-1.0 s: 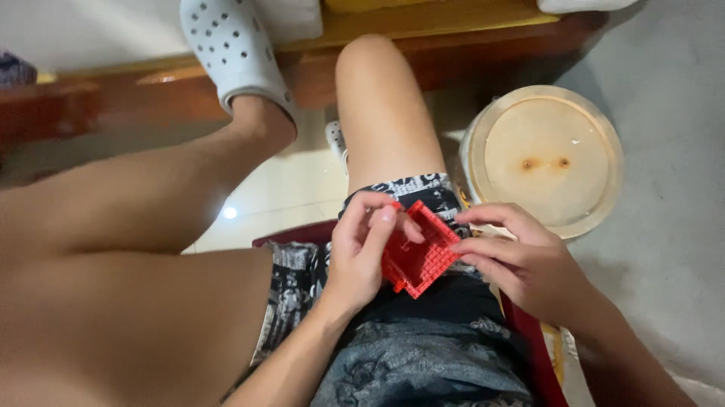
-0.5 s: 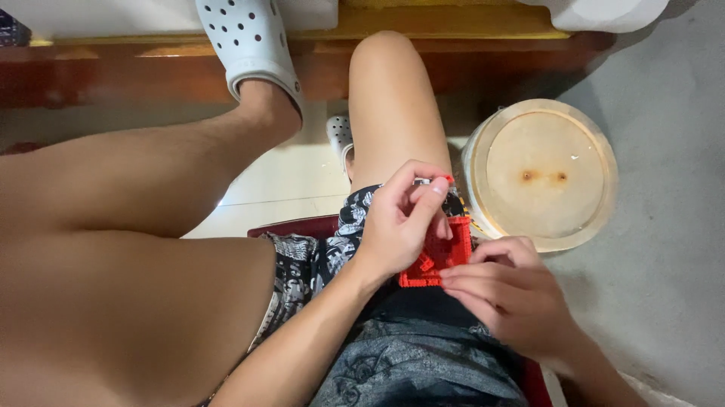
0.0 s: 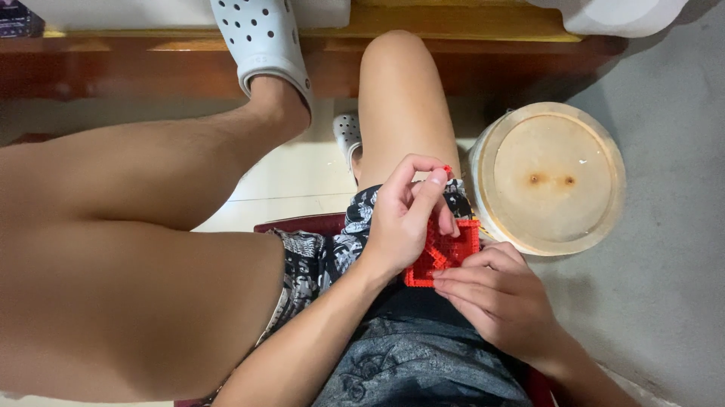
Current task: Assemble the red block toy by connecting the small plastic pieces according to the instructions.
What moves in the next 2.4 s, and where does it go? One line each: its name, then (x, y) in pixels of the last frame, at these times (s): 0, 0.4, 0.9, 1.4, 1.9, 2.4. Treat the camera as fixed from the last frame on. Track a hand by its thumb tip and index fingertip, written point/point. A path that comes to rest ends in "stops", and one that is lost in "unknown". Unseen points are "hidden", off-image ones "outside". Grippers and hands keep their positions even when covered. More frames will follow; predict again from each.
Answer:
red square block assembly: (443, 253) (443, 255) (443, 257) (443, 265) (442, 256) (452, 277)
tiny red plastic brick: (447, 170) (449, 171) (453, 175) (453, 180) (449, 169) (478, 205)
left hand: (443, 174)/(448, 180) (442, 175)/(449, 180) (447, 179)/(454, 185) (449, 179)/(454, 189) (447, 170)/(451, 177) (470, 205)/(478, 213)
right hand: (438, 288)/(433, 283) (435, 287)/(432, 285) (434, 290)/(427, 285) (431, 288)/(427, 289) (431, 281)/(421, 280) (497, 235)/(495, 200)

